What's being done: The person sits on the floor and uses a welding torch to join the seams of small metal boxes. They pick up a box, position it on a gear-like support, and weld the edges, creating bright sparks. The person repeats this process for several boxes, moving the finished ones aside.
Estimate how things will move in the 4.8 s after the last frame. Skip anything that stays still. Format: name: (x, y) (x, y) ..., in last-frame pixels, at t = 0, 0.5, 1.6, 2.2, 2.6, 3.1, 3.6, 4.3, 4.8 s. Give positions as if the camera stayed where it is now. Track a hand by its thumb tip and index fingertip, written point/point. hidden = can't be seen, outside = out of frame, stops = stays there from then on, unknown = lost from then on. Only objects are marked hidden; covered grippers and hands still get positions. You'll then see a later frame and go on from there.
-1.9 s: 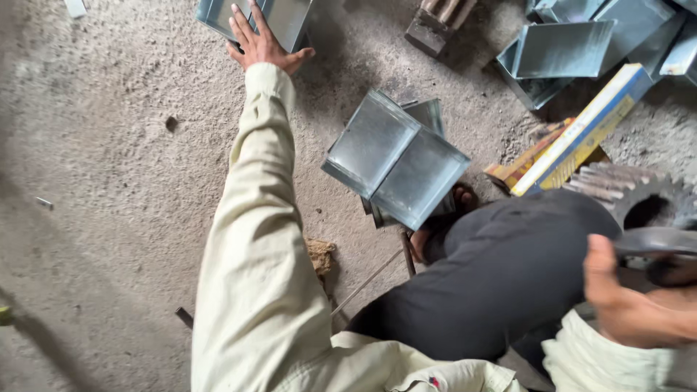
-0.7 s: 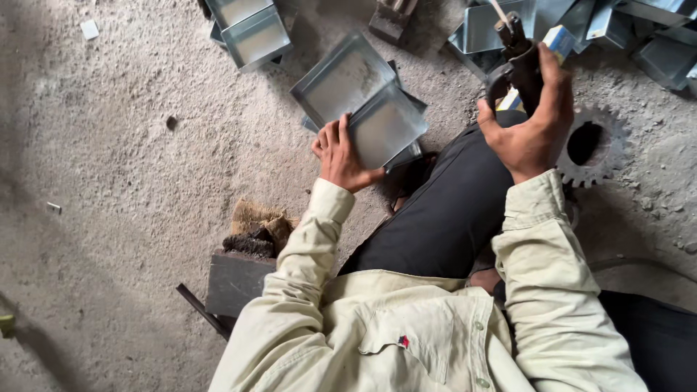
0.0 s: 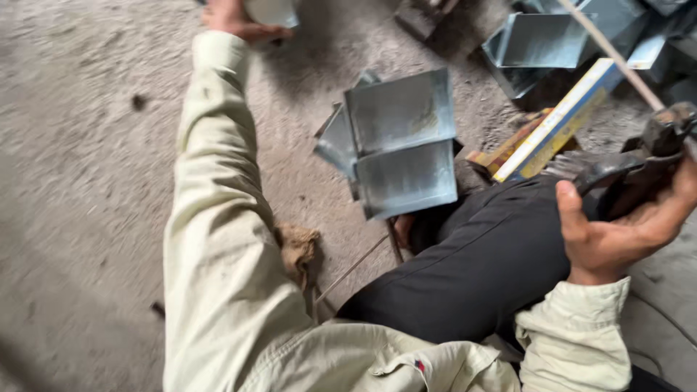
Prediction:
welding electrode holder with rod: (648, 158) (629, 200) (629, 235) (679, 203) (652, 192) (624, 205) (624, 250) (638, 309) hidden
pair of open sheet-metal boxes: (267, 11) (244, 8) (378, 165) (282, 81) stops
small open galvanized metal box: hidden hidden (312, 106) (312, 106) outside (248, 152) (289, 229) (196, 235) (395, 345)
small open galvanized metal box: hidden hidden (269, 88) (269, 88) outside (203, 151) (257, 223) (126, 74) (353, 49)
left hand: (287, 41)/outside (271, 75)/(233, 5) (427, 221)/(376, 172) (292, 23)/outside (284, 51)/(227, 9) (283, 172)/(229, 157) (293, 248)/(275, 250) (203, 188)/(150, 139) (327, 246)/(322, 168)
right hand: (564, 196)/(670, 160) (557, 216)/(667, 186) (564, 245)/(669, 224) (590, 213)/outside (577, 200)/(696, 166) (561, 210)/(656, 185) (560, 254)/(645, 242) (580, 310)/(657, 298) unknown

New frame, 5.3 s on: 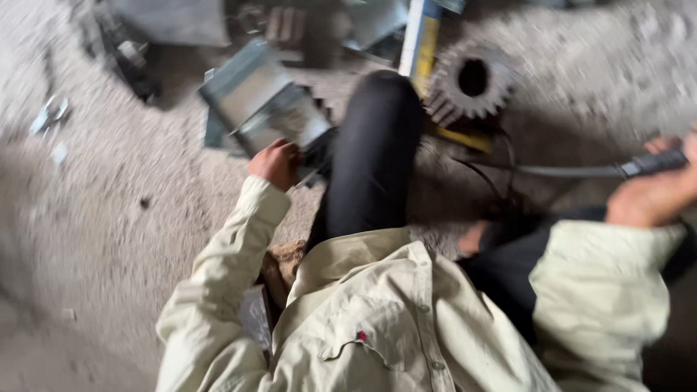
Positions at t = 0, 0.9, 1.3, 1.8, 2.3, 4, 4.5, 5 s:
welding electrode holder with rod: hidden (666, 165) (673, 182) (656, 175) (651, 174) (580, 154) stops
small open galvanized metal box: (283, 122) (540, 64) (542, 59) (558, 52) stops
left hand: (296, 160)/(296, 143) (529, 46)/(519, 54) (527, 49)/(524, 49) outside outside (498, 34)/(486, 42) (498, 34)/(486, 42) (498, 41)/(485, 46)

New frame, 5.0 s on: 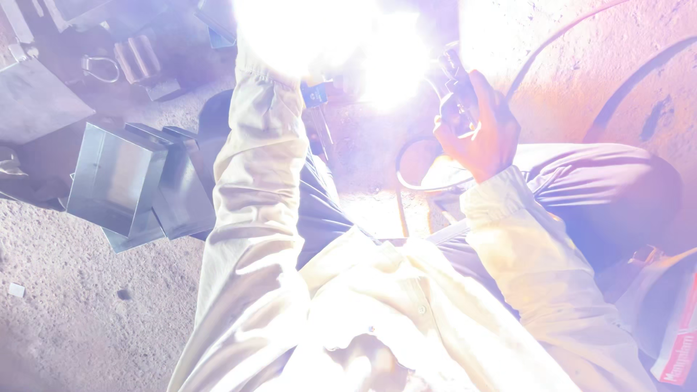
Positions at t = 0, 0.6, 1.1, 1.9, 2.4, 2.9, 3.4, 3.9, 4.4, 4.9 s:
welding electrode holder with rod: (457, 96) (476, 94) (586, 110) (557, 108) (559, 105) (581, 94) (572, 92) (514, 103) stops
small open galvanized metal box: (357, 13) (357, 13) (357, 13) (357, 13) (357, 13) (357, 13) outside outside stops
right hand: (440, 119)/(475, 70) (458, 116)/(503, 73) (536, 145)/(633, 99) (507, 137)/(588, 87) (508, 132)/(592, 84) (523, 129)/(618, 81) (517, 119)/(608, 70) (472, 129)/(546, 76) (468, 125)/(540, 73) (467, 125)/(540, 71)

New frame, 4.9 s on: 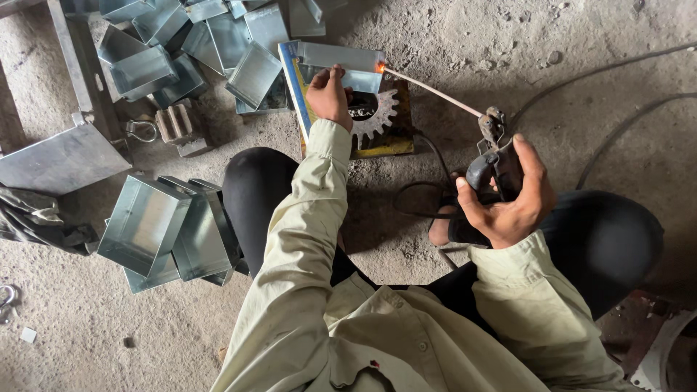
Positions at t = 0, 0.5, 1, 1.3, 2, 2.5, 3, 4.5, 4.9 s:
welding electrode holder with rod: (498, 163) (496, 161) (508, 161) (517, 163) (512, 159) (503, 156) (509, 149) (504, 162) (506, 172)
small open galvanized metal box: (341, 66) (340, 70) (341, 68) (340, 75) (363, 88) (362, 93) hidden (346, 79) (349, 72)
left hand: (335, 66)/(337, 69) (338, 67)/(338, 70) (335, 66)/(340, 72) (336, 66)/(340, 65) (348, 78)/(358, 69) (318, 42)/(296, 19) (315, 49)/(268, 30) (342, 72)/(347, 73) (324, 63)/(312, 69)
right hand: (461, 181)/(519, 139) (460, 181)/(518, 143) (469, 185)/(530, 145) (478, 183)/(543, 144) (473, 182)/(534, 144) (467, 176)/(526, 137) (470, 170)/(529, 135) (471, 183)/(531, 140) (472, 192)/(530, 147)

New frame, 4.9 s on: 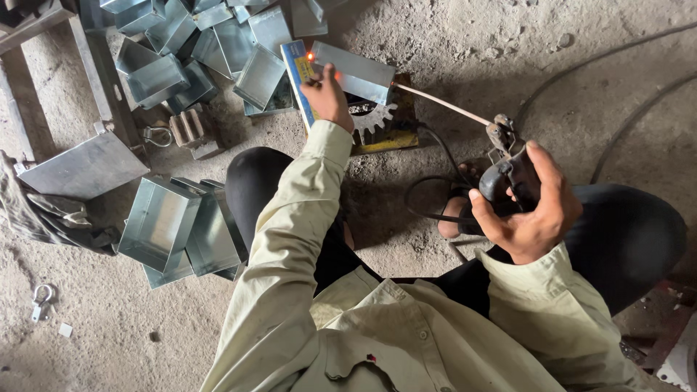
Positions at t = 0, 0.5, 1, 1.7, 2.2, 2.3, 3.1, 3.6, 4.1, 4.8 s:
welding electrode holder with rod: (507, 172) (505, 168) (507, 165) (510, 163) (509, 164) (510, 165) (561, 139) (564, 146) (535, 146) (532, 121)
small open galvanized metal box: (159, 223) (159, 223) (159, 223) (159, 223) (159, 223) (159, 223) (159, 223) (159, 223) (131, 259) (343, 82)
left hand: (329, 65)/(317, 72) (270, 51)/(268, 60) (269, 48)/(276, 35) (272, 52)/(268, 60) (274, 56)/(273, 57) (277, 54)/(275, 59) (325, 56)/(327, 63) outside (173, 240)/(148, 226) (358, 91)/(351, 49)
right hand: (473, 193)/(532, 145) (472, 189)/(529, 145) (475, 189)/(533, 141) (473, 187)/(534, 142) (473, 186)/(531, 144) (475, 187)/(531, 144) (523, 161)/(594, 132) (539, 160)/(602, 136) (570, 128)/(543, 117) (483, 144)/(555, 108)

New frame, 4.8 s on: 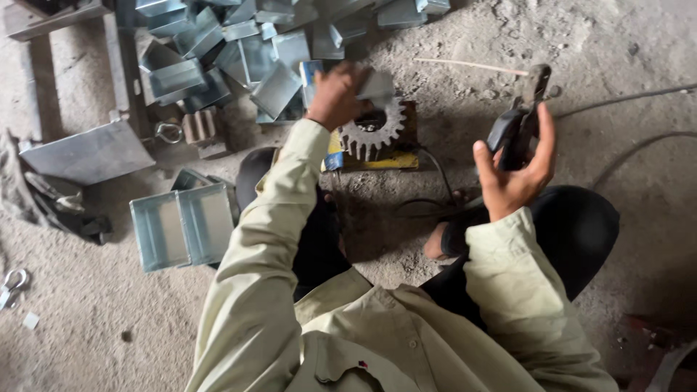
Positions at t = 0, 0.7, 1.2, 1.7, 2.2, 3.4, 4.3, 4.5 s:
welding electrode holder with rod: (521, 125) (483, 144) (482, 144) (485, 140) (501, 135) (486, 136) stops
left hand: (367, 102)/(365, 66) (339, 52)/(330, 31) (323, 45)/(310, 22) (326, 40)/(313, 16) (364, 83)/(355, 59) (350, 79)/(350, 88) (319, 74)/(320, 75) (320, 76)/(323, 81)
right hand: (479, 145)/(539, 114) (456, 170)/(496, 126) (457, 171)/(496, 128) (457, 168)/(499, 124) (466, 165)/(517, 122) (458, 162)/(503, 117) (459, 160)/(506, 123) (456, 162)/(501, 118)

